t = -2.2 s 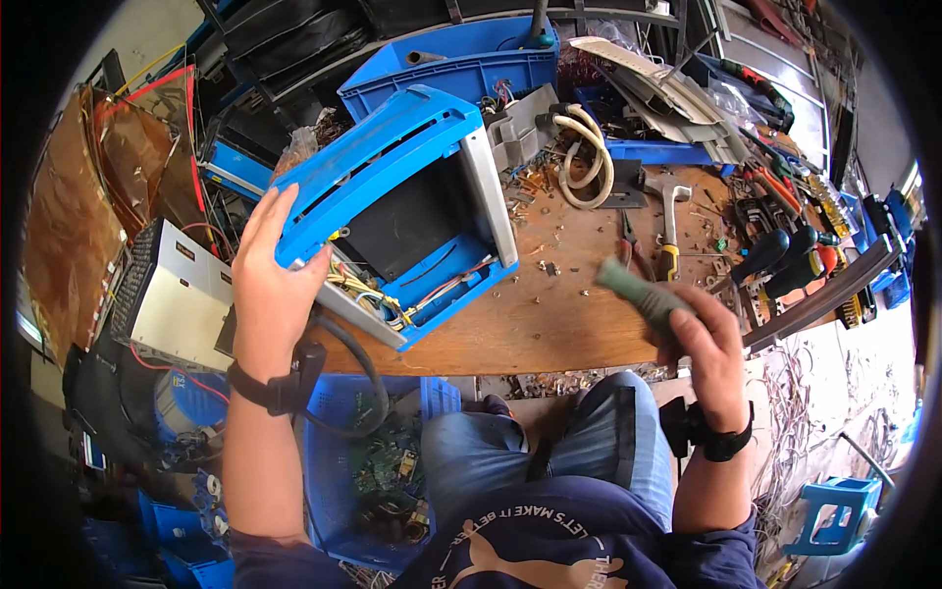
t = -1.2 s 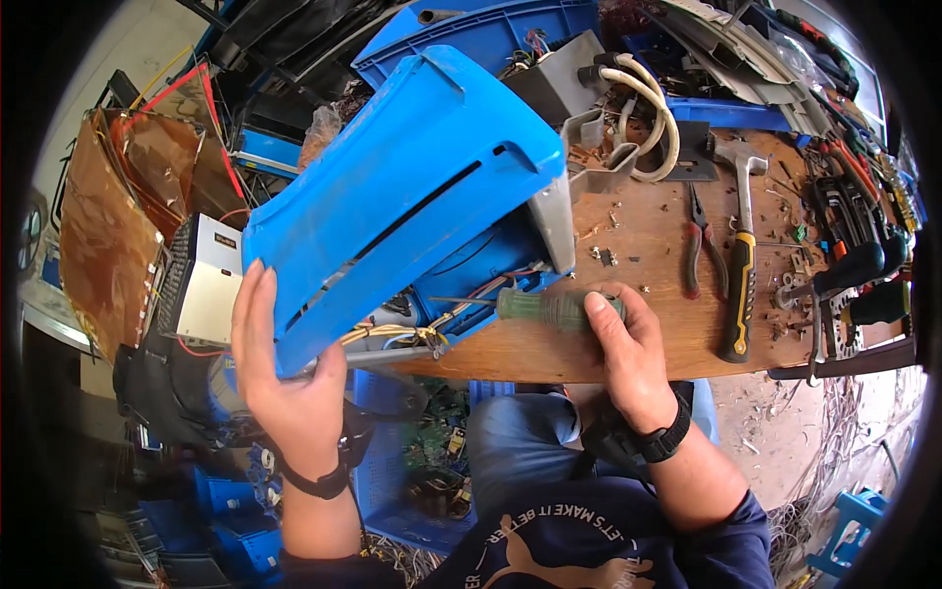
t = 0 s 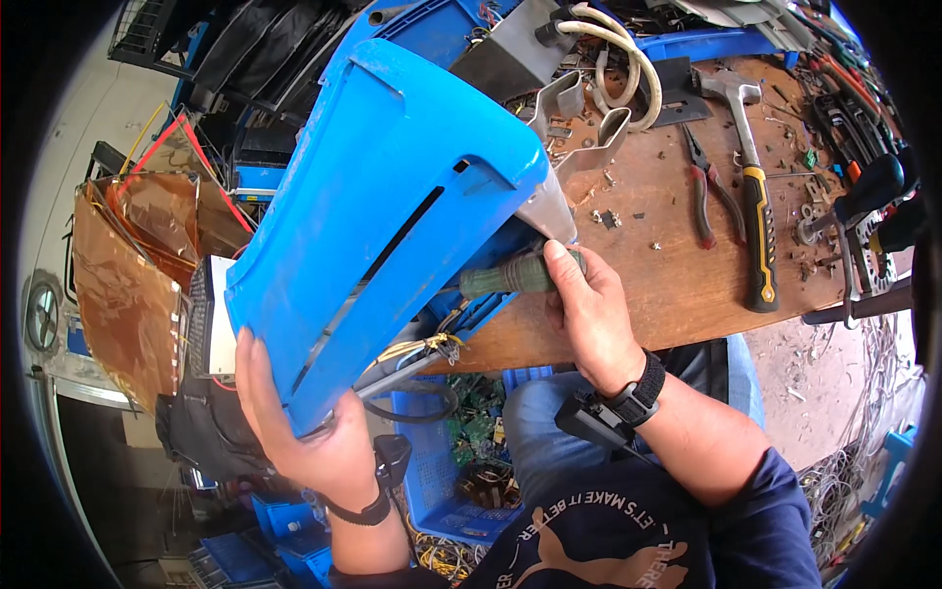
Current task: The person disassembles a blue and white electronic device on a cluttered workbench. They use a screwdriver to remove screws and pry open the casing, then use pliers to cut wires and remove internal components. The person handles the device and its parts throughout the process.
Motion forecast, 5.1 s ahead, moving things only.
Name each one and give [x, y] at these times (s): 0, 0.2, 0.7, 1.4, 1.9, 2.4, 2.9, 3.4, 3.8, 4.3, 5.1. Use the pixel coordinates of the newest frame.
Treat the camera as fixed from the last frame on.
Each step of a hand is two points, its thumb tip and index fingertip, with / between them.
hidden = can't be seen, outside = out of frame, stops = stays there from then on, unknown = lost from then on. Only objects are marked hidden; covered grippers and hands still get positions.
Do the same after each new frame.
blue and silver device casing: [395, 243] [398, 242] [394, 241] [389, 237] [374, 233] [374, 235] [373, 230] [371, 233] [373, 234] [371, 235] [373, 226]
green-handled screwdriver: [497, 277] [498, 278] [503, 276] [490, 276] [456, 253] [451, 245] [458, 248] [466, 253] [478, 244] stops
left hand: [313, 366]/[254, 335] [317, 367]/[259, 336] [319, 371]/[259, 336] [322, 368]/[261, 326] [324, 353]/[263, 303] [321, 347]/[261, 297] [324, 352]/[262, 299] [327, 352]/[266, 308] [327, 352]/[266, 307] [328, 353]/[265, 310] [322, 352]/[262, 301]
right hand: [551, 248]/[537, 259] [550, 247]/[538, 260] [551, 249]/[542, 261] [536, 245]/[534, 265] [471, 208]/[475, 227] [465, 177]/[466, 214] [480, 171]/[484, 213] [489, 169]/[493, 212] [485, 182]/[501, 223] [488, 189]/[490, 220] [500, 192]/[490, 204]

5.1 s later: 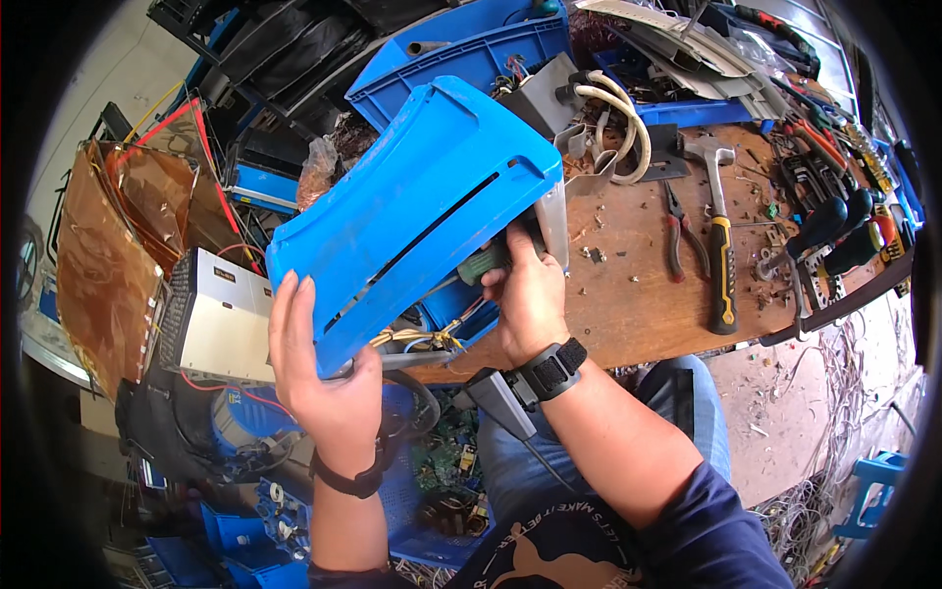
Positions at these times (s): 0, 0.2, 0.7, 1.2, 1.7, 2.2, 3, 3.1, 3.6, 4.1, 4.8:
green-handled screwdriver: [483, 262] [482, 261] [480, 264] [472, 259] [470, 245] [476, 299] [531, 338] [518, 326] [497, 308] [499, 327] [507, 368]
left hand: [342, 338]/[305, 276] [341, 334]/[305, 271] [340, 342]/[302, 279] [328, 327]/[296, 262] [310, 328]/[274, 263] [305, 325]/[268, 258] [296, 330]/[263, 262] [296, 330]/[263, 262] [299, 325]/[265, 262] stops
right hand: [512, 221]/[500, 231] [518, 223]/[503, 236] [513, 230]/[500, 238] [483, 241]/[473, 244] [453, 254]/[447, 247] [467, 322]/[456, 281] [535, 369]/[520, 321] [523, 354]/[511, 306] [509, 330]/[497, 295] [510, 358]/[493, 318] [521, 394]/[494, 356]

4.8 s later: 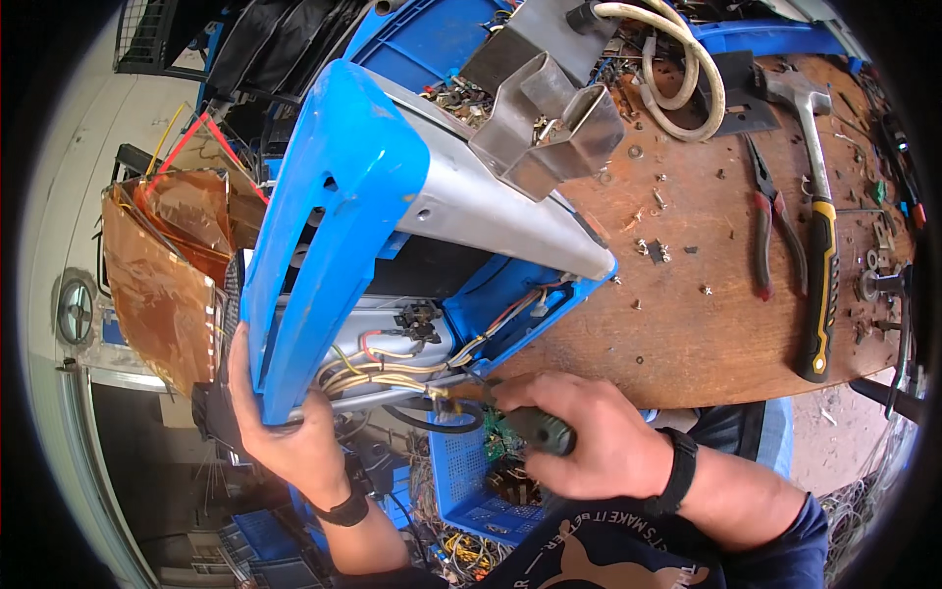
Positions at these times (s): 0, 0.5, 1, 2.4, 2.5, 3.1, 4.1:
blue and silver device casing: [412, 255] [410, 253] [400, 252] [414, 252] [414, 252] [415, 262] [428, 241]
green-handled screwdriver: [527, 421] [546, 423] [580, 490] [546, 427] [552, 417] [602, 359] [740, 217]
left hand: [296, 383]/[241, 333] [300, 384]/[241, 333] [303, 384]/[243, 331] [306, 384]/[247, 329] [306, 384]/[247, 330] [289, 362]/[246, 320] [313, 335]/[266, 291]
right hand: [542, 452]/[510, 406] [561, 475]/[542, 412] [610, 552]/[587, 473] [557, 461]/[544, 403] [559, 453]/[550, 394] [574, 371]/[573, 331] [701, 305]/[701, 276]

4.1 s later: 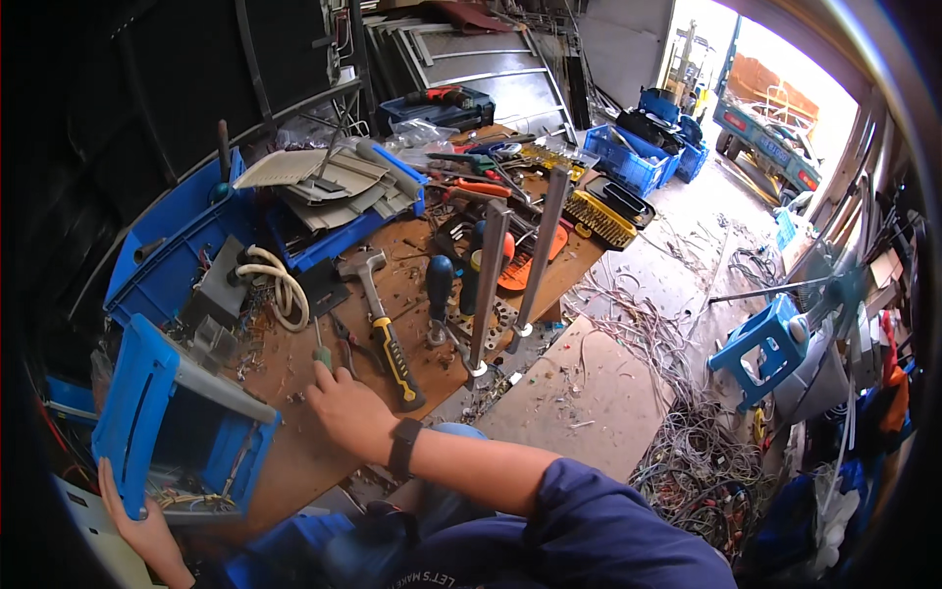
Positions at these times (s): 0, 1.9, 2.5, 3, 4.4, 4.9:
left hand: [135, 502]/[102, 460] [142, 482]/[109, 448] [144, 494]/[107, 453] [135, 493]/[101, 447] [135, 507]/[101, 463] [137, 493]/[100, 449]
right hand: [333, 411]/[324, 396] [422, 507]/[402, 479] [416, 494]/[396, 469] [401, 498]/[379, 474] [397, 520]/[375, 501] [371, 394]/[364, 372]

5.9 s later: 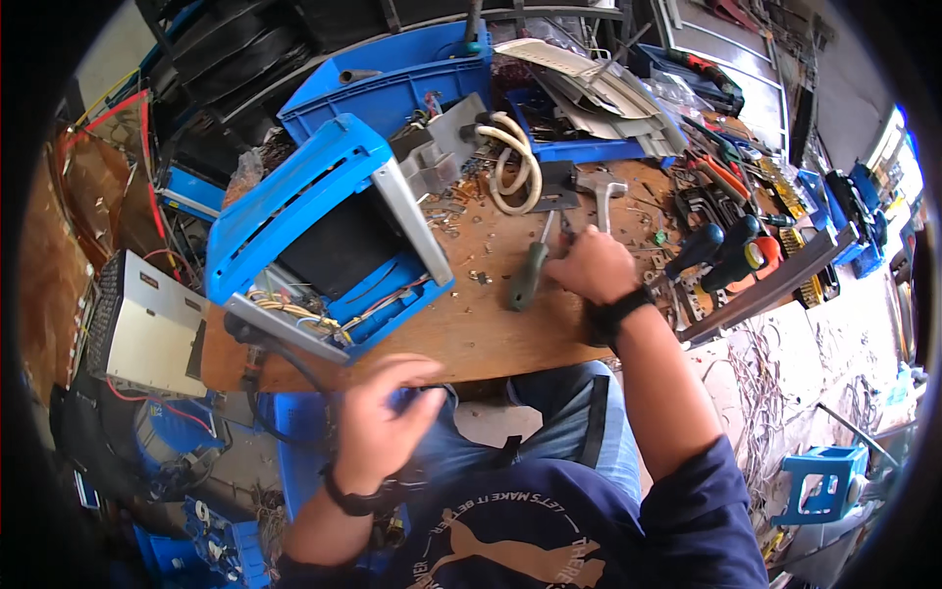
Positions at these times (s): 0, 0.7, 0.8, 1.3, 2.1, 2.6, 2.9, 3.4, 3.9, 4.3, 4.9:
red and grey needle-nose pliers: [568, 236] [424, 368] [421, 373] [409, 359] [337, 313] [338, 315] [346, 334] [344, 341] [345, 332] [336, 314] [351, 323]
left hand: [437, 394]/[433, 366] [444, 400]/[452, 388] [443, 403]/[445, 388] [407, 401]/[403, 380] [305, 368]/[294, 348] [306, 343]/[293, 317] [315, 322]/[298, 283] [305, 322]/[298, 293] [312, 322]/[311, 300] [314, 319]/[307, 287] [315, 315]/[310, 287]
right hand: [562, 256]/[584, 253] [456, 410]/[452, 391] [454, 407]/[443, 395] [420, 400]/[433, 417] [360, 342]/[377, 354] [352, 341]/[366, 357] [352, 350]/[362, 374] [351, 365]/[361, 386] [356, 345]/[362, 368] [348, 332]/[358, 342] [367, 339]/[362, 342]

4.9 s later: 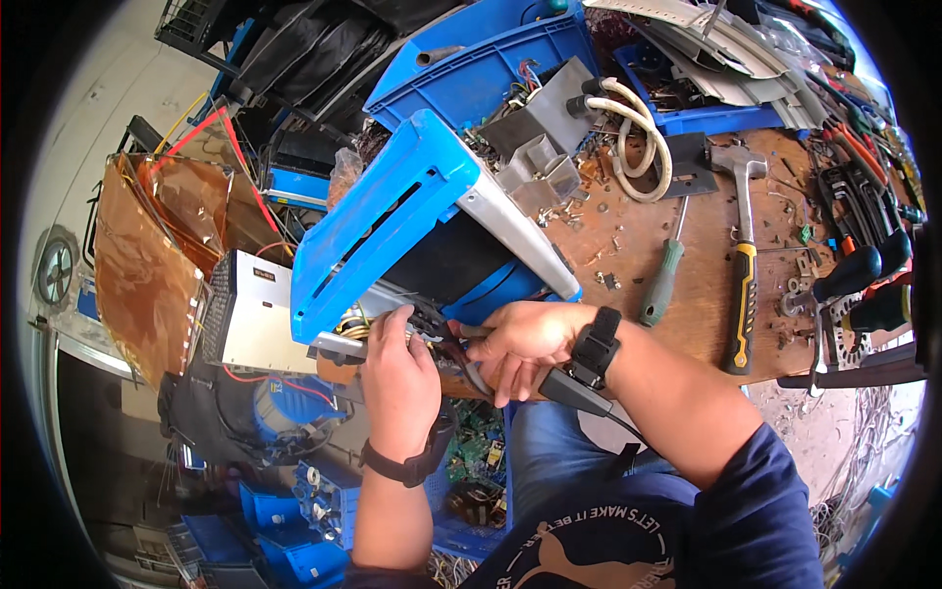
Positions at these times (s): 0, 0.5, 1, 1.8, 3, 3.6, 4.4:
red and grey needle-nose pliers: [455, 339] [439, 338] [425, 312] [427, 330] [437, 329] [452, 341] [452, 360]
left hand: [412, 338]/[405, 308] [414, 338]/[409, 319] [405, 345]/[408, 333] [416, 365]/[419, 357] [411, 340]/[404, 321] [398, 331]/[397, 322] [392, 339]/[391, 333]
right hand: [472, 358]/[471, 352] [449, 351]/[459, 368] [437, 328]/[448, 342] [429, 343]/[420, 360] [449, 356]/[464, 342] [466, 368]/[480, 360] [458, 373]/[458, 382]

